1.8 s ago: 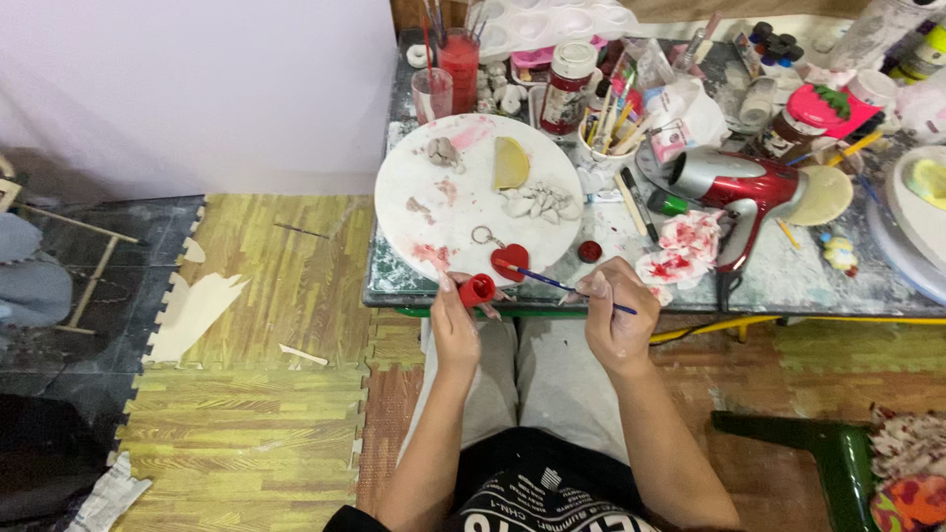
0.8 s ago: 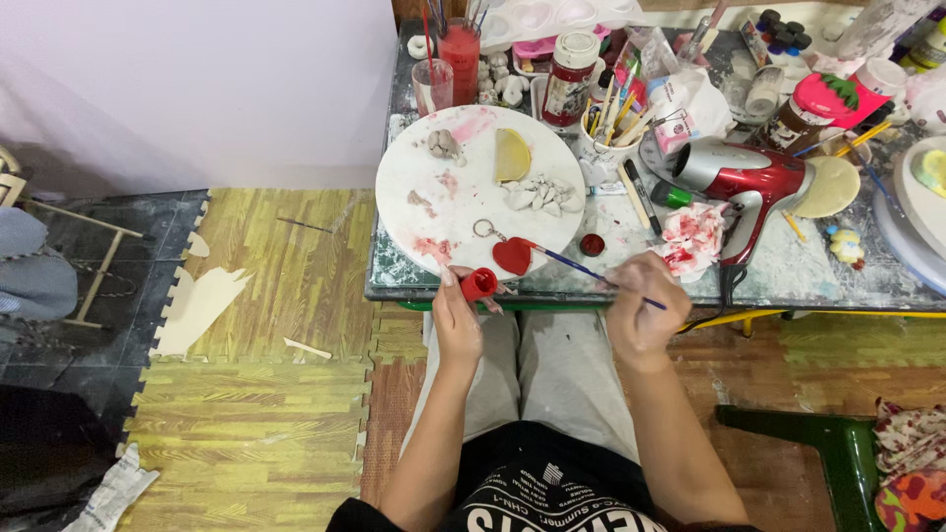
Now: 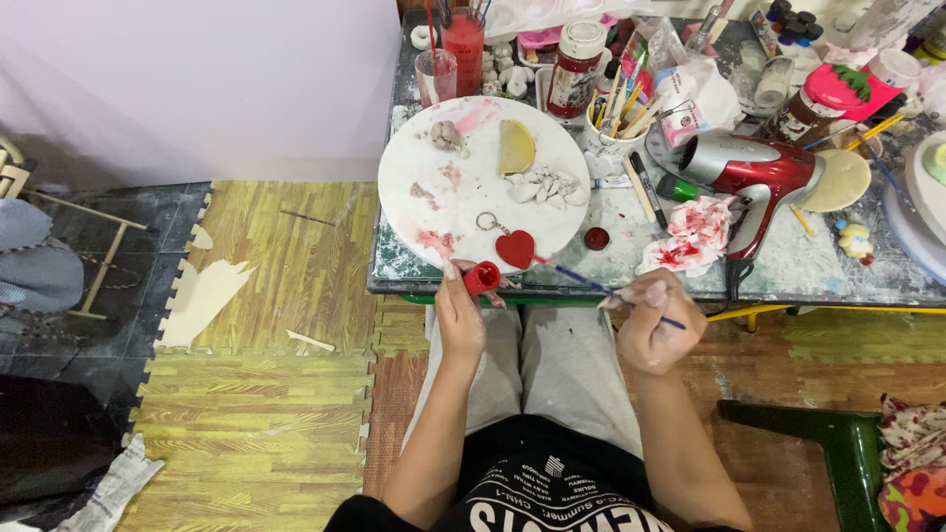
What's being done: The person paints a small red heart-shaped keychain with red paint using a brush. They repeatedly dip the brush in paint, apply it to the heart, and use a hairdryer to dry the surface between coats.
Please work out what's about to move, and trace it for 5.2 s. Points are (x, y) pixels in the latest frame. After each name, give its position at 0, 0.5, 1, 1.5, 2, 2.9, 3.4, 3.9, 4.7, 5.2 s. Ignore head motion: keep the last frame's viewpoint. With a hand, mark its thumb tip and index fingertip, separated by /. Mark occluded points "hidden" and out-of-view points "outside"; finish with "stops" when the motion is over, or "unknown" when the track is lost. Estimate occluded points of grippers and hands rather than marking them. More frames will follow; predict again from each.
right hand: (656, 289)/(633, 299) (667, 282)/(636, 293) (657, 268)/(631, 286) (680, 262)/(647, 279) (672, 266)/(646, 281) (667, 286)/(636, 293) (651, 272)/(625, 283) (640, 281)/(617, 297) (653, 277)/(627, 296) (664, 283)/(628, 293)

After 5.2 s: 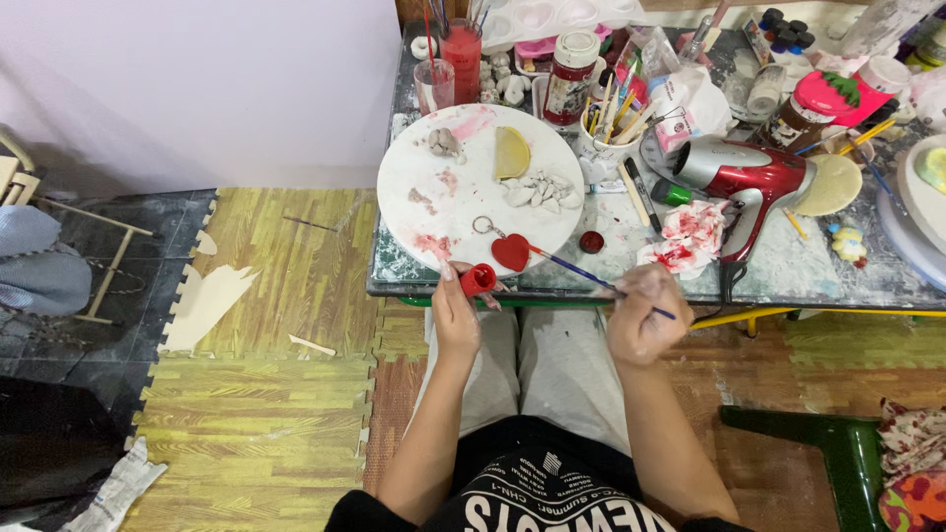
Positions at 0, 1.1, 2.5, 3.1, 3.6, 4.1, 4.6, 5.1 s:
blue-handled paintbrush: (602, 282) (599, 286) (596, 268) (606, 280) (604, 267) (616, 278) (613, 173) (449, 78)
small red paint jar: (477, 281) (478, 281) (483, 285) (483, 285) (482, 285) (483, 282) (413, 266) (381, 237)
left hand: (445, 270)/(480, 278) (447, 272)/(480, 277) (448, 273)/(485, 279) (451, 275)/(485, 280) (450, 274)/(486, 280) (451, 271)/(483, 278) (386, 253)/(436, 273) (347, 227)/(397, 245)
right hand: (655, 283)/(621, 294) (642, 277)/(620, 287) (642, 247)/(617, 268) (652, 251)/(624, 271) (654, 252)/(632, 271) (673, 262)/(638, 280) (690, 159)/(671, 169) (449, 33)/(471, 20)

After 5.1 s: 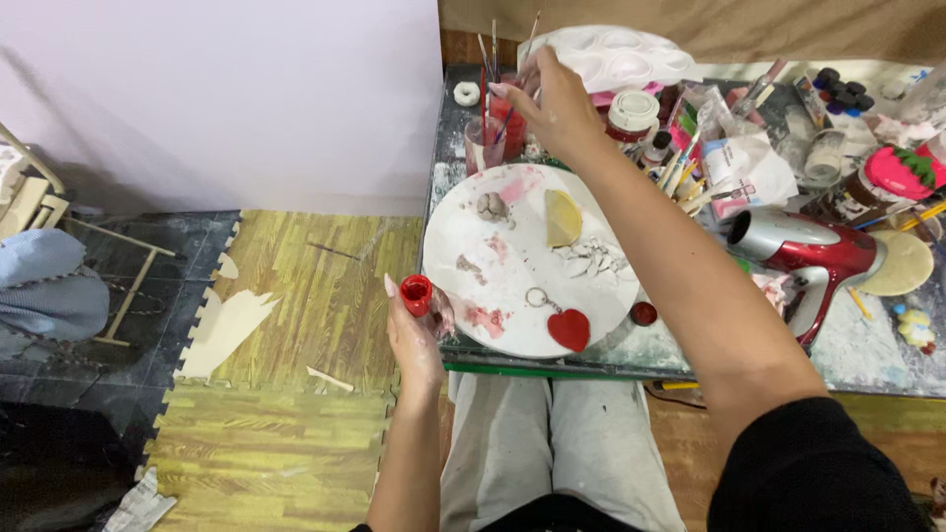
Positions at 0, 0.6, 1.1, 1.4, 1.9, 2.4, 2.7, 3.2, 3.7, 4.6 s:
small red paint jar: (417, 296) (477, 330) (558, 354) (601, 371) (620, 381) (616, 381) (611, 386) (610, 379) (611, 410) (680, 283)
black paint jar cap: (643, 313) (643, 313) (650, 328) (629, 364) (635, 371) (629, 372) (631, 382) (625, 374) (630, 410) (700, 280)
left hand: (381, 284)/(433, 304) (440, 319)/(474, 315) (531, 343)/(540, 335) (585, 362)/(573, 349) (595, 356)/(580, 362) (589, 352)/(573, 362) (580, 349)/(568, 357) (576, 344)/(567, 358) (587, 374)/(585, 390) (553, 353)/(526, 319)
right hand: (503, 79)/(527, 66) (640, 321)/(669, 285) (640, 349)/(677, 298) (624, 387)/(640, 311) (640, 392)/(655, 358) (632, 392)/(639, 343) (631, 394)/(623, 360) (625, 387)/(621, 344) (624, 402)/(614, 374) (688, 289)/(697, 262)

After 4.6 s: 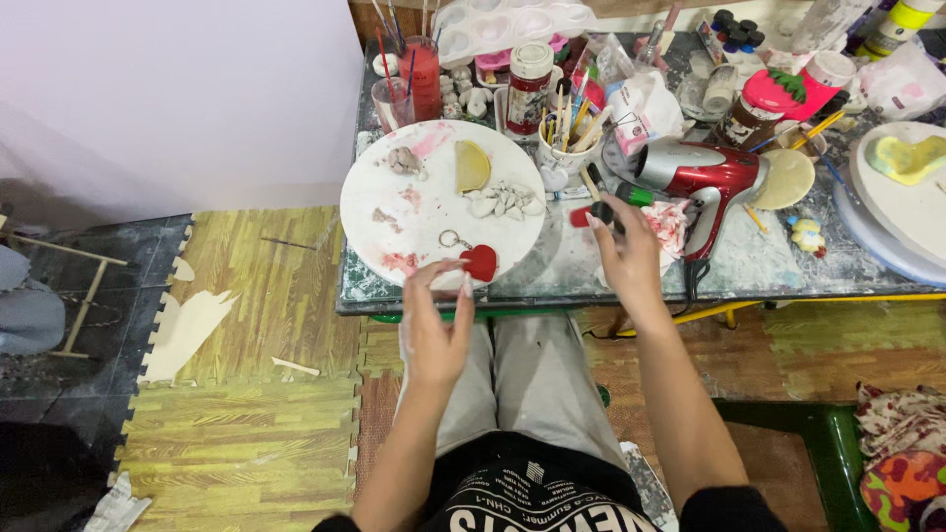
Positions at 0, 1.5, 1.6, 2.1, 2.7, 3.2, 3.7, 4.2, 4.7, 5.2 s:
red and silver hairdryer: (704, 177) (712, 178) (713, 178) (614, 186) (511, 199) (507, 195) (509, 201) stops
left hand: (469, 288)/(443, 260) (434, 261)/(419, 225) (431, 260)/(418, 225) (428, 257)/(423, 224) (433, 253)/(434, 228) (435, 258)/(441, 232) (479, 276)/(457, 219) (468, 282)/(460, 225) (464, 275)/(456, 222) (467, 274)/(461, 220)
right hand: (597, 225)/(602, 199) (703, 217)/(714, 231) (717, 213)/(717, 227) (648, 254)/(672, 215) (578, 245)/(586, 192) (578, 239)/(582, 178) (581, 244)/(585, 187) stops

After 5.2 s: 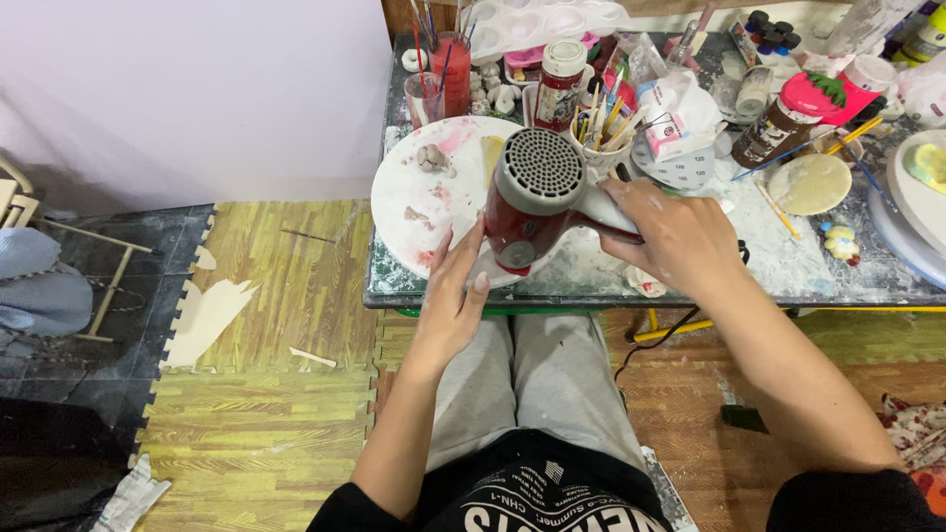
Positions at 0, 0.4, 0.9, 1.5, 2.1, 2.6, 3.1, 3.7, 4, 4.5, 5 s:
red and silver hairdryer: (538, 199) (694, 126) (731, 177) (719, 175) stops
red heart-shaped keychain: (508, 258) (508, 258) (508, 258) (508, 258) (508, 258) (508, 258) (509, 257) (520, 268) (520, 284) (513, 287) (521, 284)
left hand: (488, 270)/(481, 217) (490, 270)/(468, 221) (514, 290)/(482, 229) (513, 296)/(478, 234) (516, 309)/(476, 247) (508, 293)/(477, 245) (497, 289)/(476, 244) (476, 288)/(501, 273) (505, 291)/(521, 279) (493, 278)/(535, 275) (493, 278)/(534, 268)
right hand: (605, 243)/(607, 185) (703, 211)/(738, 176) (721, 217)/(732, 217) (704, 215)/(747, 181) (519, 288)/(529, 216) (521, 286)/(526, 217) (521, 287)/(528, 220) (535, 300)/(541, 230) (532, 318)/(531, 247) (520, 327)/(529, 252) (521, 317)/(534, 254)

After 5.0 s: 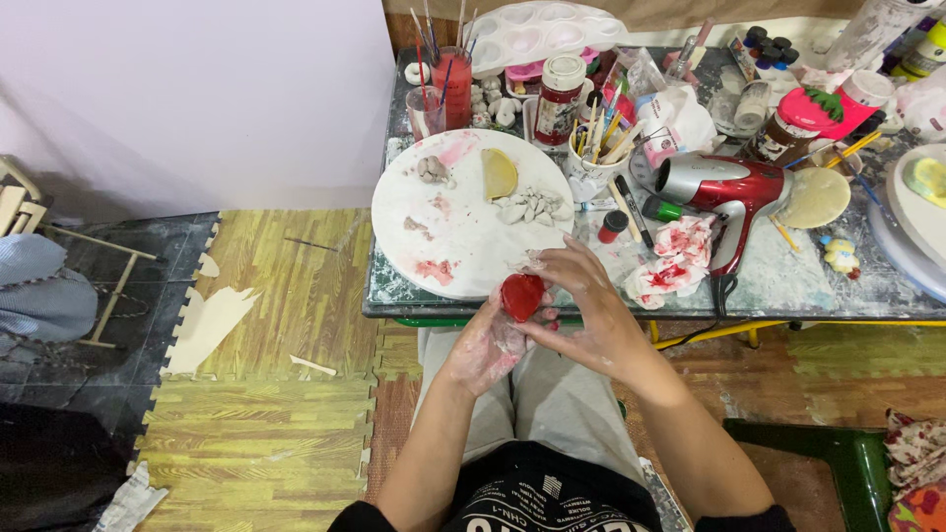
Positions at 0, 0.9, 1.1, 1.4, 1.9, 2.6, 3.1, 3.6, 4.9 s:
red heart-shaped keychain: (522, 297) (511, 256) (509, 251) (510, 262) (508, 278) (508, 296) (516, 301) (519, 309) (524, 297)
left hand: (494, 289)/(536, 280) (479, 245)/(519, 229) (478, 234)/(527, 229) (485, 241)/(532, 257) (491, 256)/(526, 279) (487, 270)/(534, 291) (490, 278)/(531, 288) (491, 283)/(537, 295) (496, 279)/(537, 277)
right hand: (521, 329)/(536, 267) (598, 283)/(621, 241) (592, 247)/(582, 225) (569, 257)/(527, 236) (535, 281)/(517, 260) (552, 264)/(548, 249) (553, 266)/(548, 254) (560, 266)/(558, 252) (572, 283)/(560, 265)

